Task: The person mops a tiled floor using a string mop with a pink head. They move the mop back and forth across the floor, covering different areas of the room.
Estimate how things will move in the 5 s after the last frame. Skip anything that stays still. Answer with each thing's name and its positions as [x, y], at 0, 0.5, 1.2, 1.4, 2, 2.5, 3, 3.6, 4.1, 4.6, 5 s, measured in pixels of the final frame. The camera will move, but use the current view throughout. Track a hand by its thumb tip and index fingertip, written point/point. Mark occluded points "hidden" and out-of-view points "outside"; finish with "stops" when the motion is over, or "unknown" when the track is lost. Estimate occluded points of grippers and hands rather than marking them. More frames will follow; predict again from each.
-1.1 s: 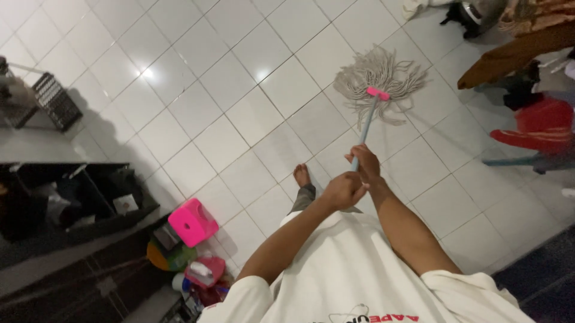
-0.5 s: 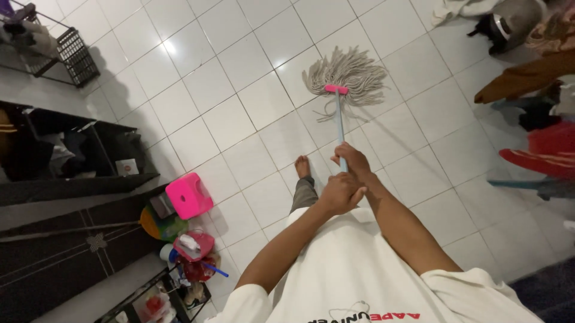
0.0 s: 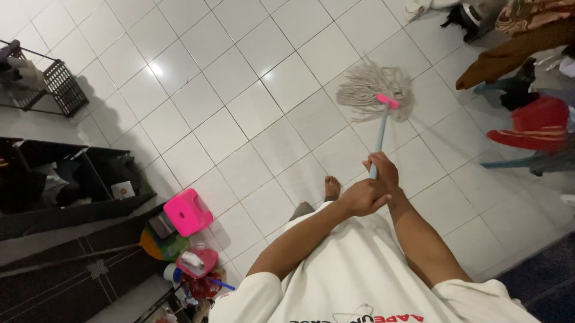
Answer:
string mop with pink head and light blue handle: [387, 101] [322, 113] [298, 142] [315, 145] [239, 173] [267, 164] [318, 155] [251, 198] [293, 194] [225, 244] [213, 263]
left hand: [392, 196]/[375, 202] [334, 208]/[324, 218] [330, 236]/[320, 244] [332, 239]/[322, 247] [286, 266]/[283, 275] [328, 253]/[324, 260] [346, 252]/[342, 260] [322, 289]/[321, 296] [330, 293]/[327, 298] outside outside
right hand: [361, 161]/[369, 164] [311, 176]/[320, 177] [308, 194]/[313, 194] [314, 198]/[321, 198] [273, 227]/[279, 225] [299, 213]/[304, 212] [322, 209]/[330, 208] [288, 254]/[296, 251] [308, 243]/[315, 241] [265, 288]/[271, 281] [268, 296]/[272, 290]

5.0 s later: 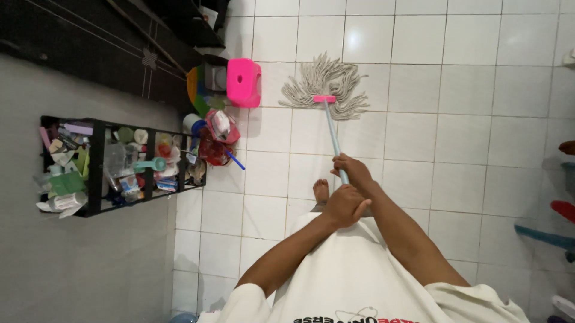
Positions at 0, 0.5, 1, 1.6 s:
string mop with pink head and light blue handle: [324, 100] [364, 102] [295, 101] [310, 105]
left hand: [370, 199]/[359, 211] [374, 204]/[363, 211] [326, 211]/[320, 219] [362, 212]/[349, 219]
right hand: [329, 171]/[335, 170] [342, 179]/[349, 167] [301, 189]/[301, 180] [325, 178]/[328, 176]

